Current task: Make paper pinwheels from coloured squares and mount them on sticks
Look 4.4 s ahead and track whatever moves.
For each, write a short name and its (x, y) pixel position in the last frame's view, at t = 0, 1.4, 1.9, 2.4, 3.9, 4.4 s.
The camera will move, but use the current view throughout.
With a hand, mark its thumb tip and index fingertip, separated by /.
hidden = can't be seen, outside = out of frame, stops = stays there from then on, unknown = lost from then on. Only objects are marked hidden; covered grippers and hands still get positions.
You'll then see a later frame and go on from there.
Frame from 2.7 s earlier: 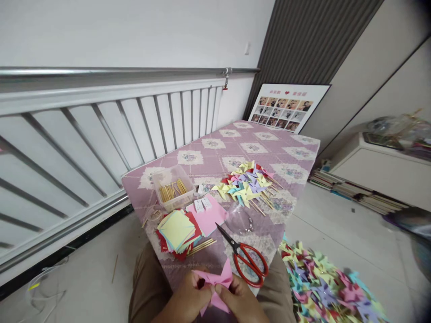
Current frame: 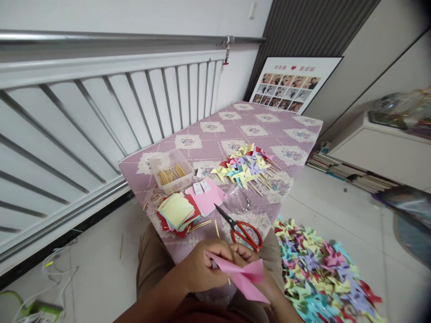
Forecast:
pink paper pinwheel: (241, 275) (199, 241) (201, 233) (215, 239) (203, 237) (203, 237)
wooden stick: (223, 252) (236, 229) (232, 241) hidden (212, 239) (212, 239)
left hand: (231, 271)/(230, 272) (197, 240)/(195, 231) (199, 232)/(195, 218) (210, 239)/(211, 232) (205, 234)/(201, 236) (203, 230)/(200, 237)
right hand: (229, 254)/(230, 260) (250, 222)/(248, 225) (237, 240)/(239, 247) (226, 252)/(222, 257) (214, 242)/(218, 254) (213, 243)/(216, 255)

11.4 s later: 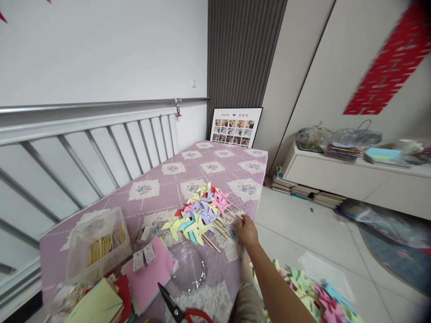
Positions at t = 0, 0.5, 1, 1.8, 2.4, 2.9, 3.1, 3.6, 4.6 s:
right hand: (240, 220)/(241, 216) (240, 236)/(241, 228) (202, 298)/(203, 280) outside outside outside outside outside outside

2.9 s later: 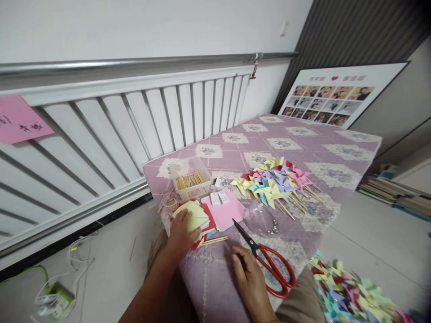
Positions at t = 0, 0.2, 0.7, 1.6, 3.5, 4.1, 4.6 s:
yellow paper square: (191, 216) (192, 216) (191, 215) (189, 214) hidden (228, 247) (236, 258)
right hand: (234, 256)/(231, 251) (233, 256)/(231, 251) (234, 256)/(230, 252) (234, 256)/(230, 253) (233, 257)/(229, 253) (241, 265)/(229, 252) (239, 260)/(235, 249)

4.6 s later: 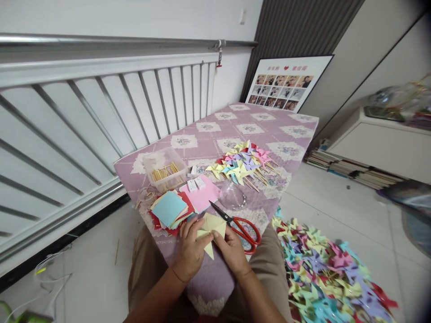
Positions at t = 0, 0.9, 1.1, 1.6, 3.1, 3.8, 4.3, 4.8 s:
red-handled scissors: (234, 224) (234, 224) (234, 224) (234, 224) (236, 232) (261, 283) (248, 294) (240, 283)
left hand: (201, 238)/(214, 234) (196, 233)/(196, 217) (199, 233)/(197, 216) (208, 230)/(214, 226) (202, 224)/(206, 222) (200, 225)/(206, 223) (200, 226)/(204, 220) (200, 228)/(205, 226)
right hand: (214, 231)/(210, 224) (221, 228)/(217, 223) (222, 227)/(218, 223) (221, 227)/(216, 222) (241, 240)/(240, 242) (266, 301)/(247, 278) (250, 306)/(232, 285) (235, 289)/(225, 273)

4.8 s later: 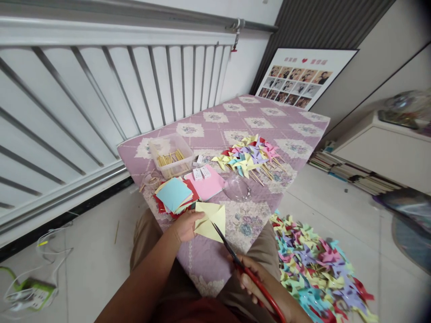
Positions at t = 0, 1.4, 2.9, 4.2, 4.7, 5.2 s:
yellow paper square: (210, 221) (209, 221) (212, 231) (225, 236) (220, 236) (200, 220)
red-handled scissors: (243, 268) (241, 266) hidden (249, 235) (245, 237) (246, 267)
left hand: (206, 215)/(211, 214) (205, 215)/(211, 212) (210, 225)/(214, 223) (209, 226)/(221, 225) (220, 234)/(223, 229) (197, 216)/(201, 210)

